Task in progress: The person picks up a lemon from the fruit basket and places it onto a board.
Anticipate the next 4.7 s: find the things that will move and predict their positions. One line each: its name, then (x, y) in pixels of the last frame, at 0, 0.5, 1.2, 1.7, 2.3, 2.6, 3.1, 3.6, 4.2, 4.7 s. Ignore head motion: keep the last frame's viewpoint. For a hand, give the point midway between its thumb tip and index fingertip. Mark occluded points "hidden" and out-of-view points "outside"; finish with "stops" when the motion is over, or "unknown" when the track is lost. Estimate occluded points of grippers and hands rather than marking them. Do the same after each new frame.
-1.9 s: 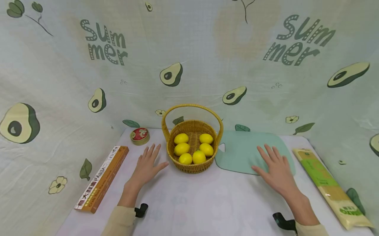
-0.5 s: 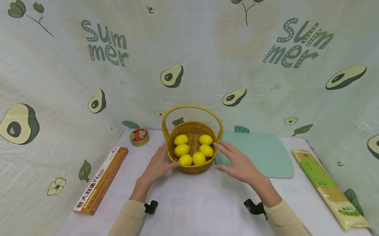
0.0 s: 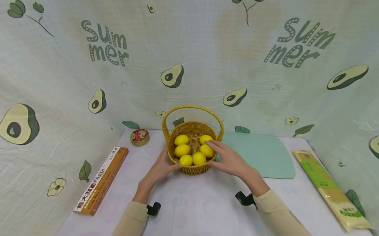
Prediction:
yellow lemon: (207, 151) (207, 151) (204, 151) (202, 151) (202, 151) (202, 151) (205, 151) (214, 152) (230, 156) (236, 154)
right hand: (207, 154) (205, 152) (203, 153) (202, 151) (201, 151) (202, 152) (204, 152) (212, 154) (229, 159) (235, 156)

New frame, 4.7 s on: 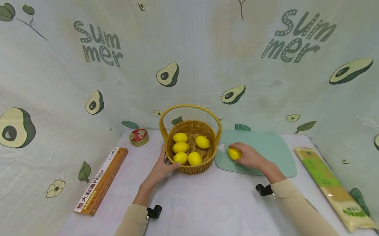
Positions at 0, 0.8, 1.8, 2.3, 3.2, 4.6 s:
yellow lemon: (235, 153) (234, 142) (233, 132) stops
right hand: (234, 155) (238, 142) (239, 131) (240, 132) (244, 135) (215, 153)

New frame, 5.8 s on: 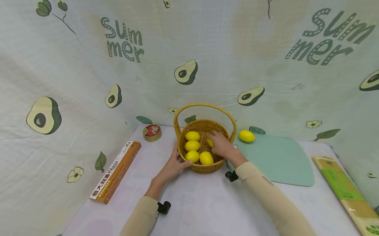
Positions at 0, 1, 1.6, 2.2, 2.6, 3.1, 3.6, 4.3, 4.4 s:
yellow lemon: (212, 142) (213, 150) (220, 149) (234, 153) (241, 155) (256, 153) (267, 154) (270, 148) (270, 147)
right hand: (212, 142) (212, 149) (219, 151) (232, 155) (240, 157) (254, 156) (265, 155) (271, 148) (271, 147)

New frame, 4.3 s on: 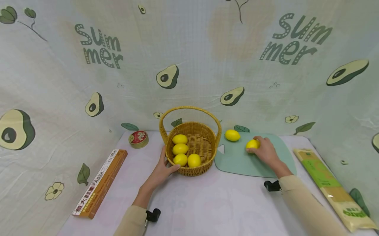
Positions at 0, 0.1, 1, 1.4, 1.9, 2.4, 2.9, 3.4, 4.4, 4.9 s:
yellow lemon: (253, 145) (252, 144) (249, 135) (249, 135) stops
right hand: (254, 145) (254, 144) (254, 135) (254, 135) (254, 137) (252, 135) (240, 142) (223, 154) (195, 155) (190, 162)

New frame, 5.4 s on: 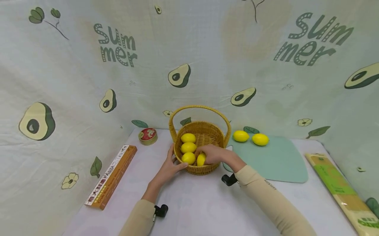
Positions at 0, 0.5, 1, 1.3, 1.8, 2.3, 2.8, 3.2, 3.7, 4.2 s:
yellow lemon: (201, 159) (202, 159) (203, 158) (206, 157) (216, 155) (230, 156) (241, 157) (243, 158) (244, 154) (244, 149)
right hand: (201, 161) (201, 161) (202, 160) (204, 157) (215, 156) (229, 157) (239, 158) (243, 159) (245, 155) (246, 150)

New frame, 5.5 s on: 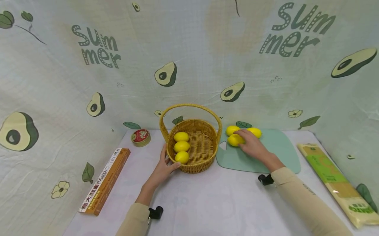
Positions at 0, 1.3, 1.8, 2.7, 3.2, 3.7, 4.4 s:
yellow lemon: (182, 157) (182, 157) (182, 157) (183, 158) (186, 158) (199, 155) (237, 150)
right hand: (239, 140) (192, 158) (179, 162) (180, 162) (182, 162) (196, 156) (235, 151)

